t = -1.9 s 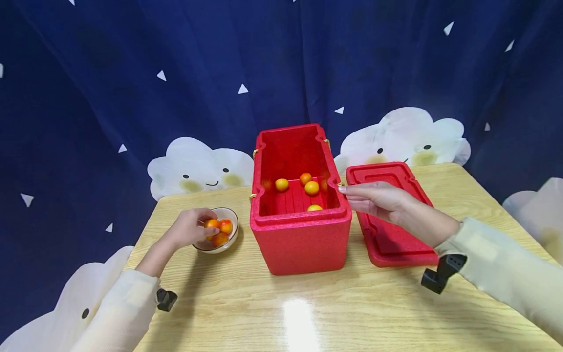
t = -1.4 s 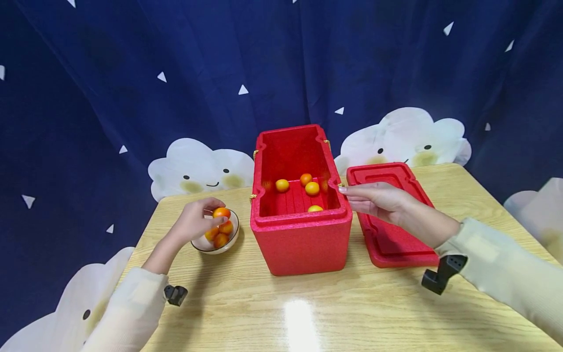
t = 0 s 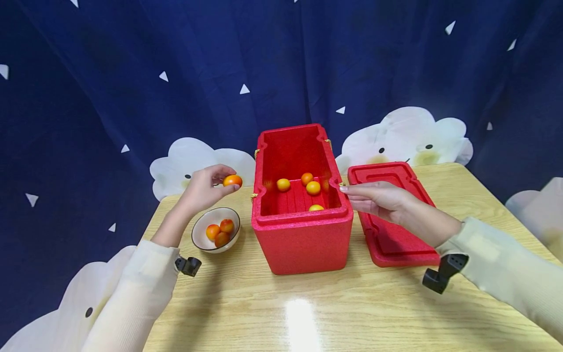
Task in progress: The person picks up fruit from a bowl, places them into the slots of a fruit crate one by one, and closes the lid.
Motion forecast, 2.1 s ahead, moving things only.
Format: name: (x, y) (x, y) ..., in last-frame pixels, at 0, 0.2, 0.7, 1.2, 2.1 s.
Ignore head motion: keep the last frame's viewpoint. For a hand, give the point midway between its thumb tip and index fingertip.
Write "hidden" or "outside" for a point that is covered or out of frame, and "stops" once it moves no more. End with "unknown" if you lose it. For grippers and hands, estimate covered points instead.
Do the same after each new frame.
small orange tangerine: (232, 182) (235, 177) (241, 163) (258, 143) hidden
left hand: (240, 181) (242, 175) (248, 161) (265, 142) unknown

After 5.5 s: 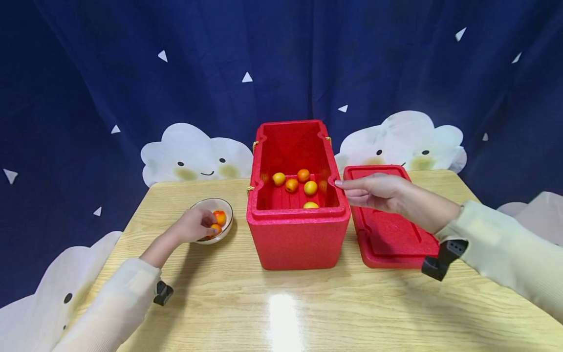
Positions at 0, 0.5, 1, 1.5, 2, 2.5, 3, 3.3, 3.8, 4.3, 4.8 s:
small orange tangerine: (215, 230) (215, 228) (209, 224) (208, 217) (209, 211) (210, 206) (211, 189) (213, 177) (223, 168) (236, 158) hidden
left hand: (219, 228) (220, 228) (215, 223) (214, 216) (214, 210) (216, 203) (216, 186) (219, 175) (229, 166) (241, 154) unknown

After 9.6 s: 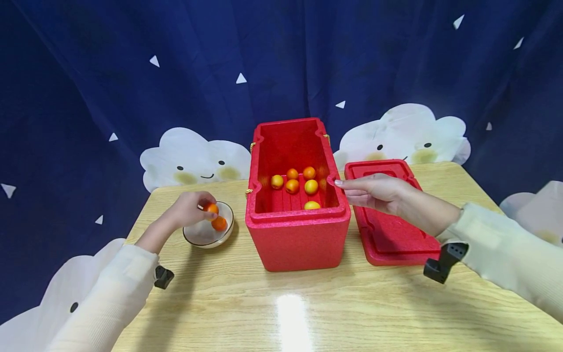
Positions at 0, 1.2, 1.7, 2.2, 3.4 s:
small orange tangerine: (211, 210) (223, 197) (225, 189) (230, 179) hidden
left hand: (217, 210) (230, 197) (233, 189) (237, 178) unknown

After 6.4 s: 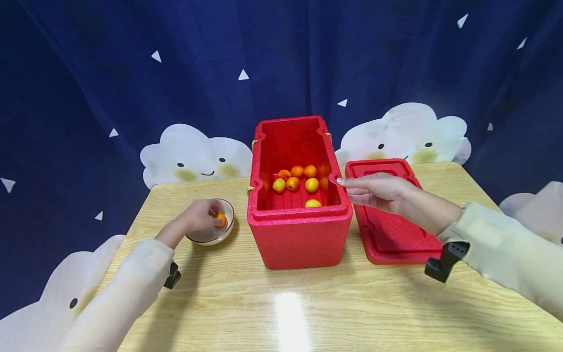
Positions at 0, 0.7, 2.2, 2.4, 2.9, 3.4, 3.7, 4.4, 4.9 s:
small orange tangerine: (220, 221) (217, 219) (215, 198) (216, 196) (219, 191) (221, 185) (222, 181) (227, 163) hidden
left hand: (226, 218) (223, 220) (221, 197) (222, 194) (224, 190) (225, 184) (226, 181) (231, 162) unknown

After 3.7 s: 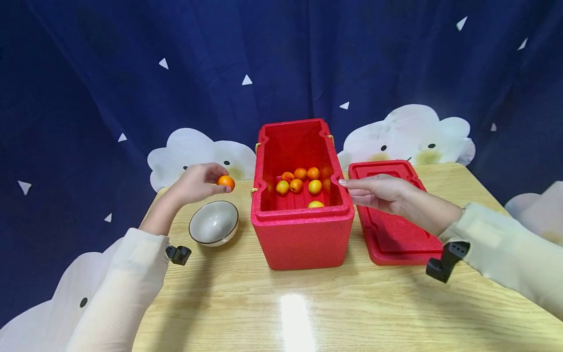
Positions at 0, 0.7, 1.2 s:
small orange tangerine: (226, 183) (231, 165) hidden
left hand: (230, 182) (235, 164) unknown

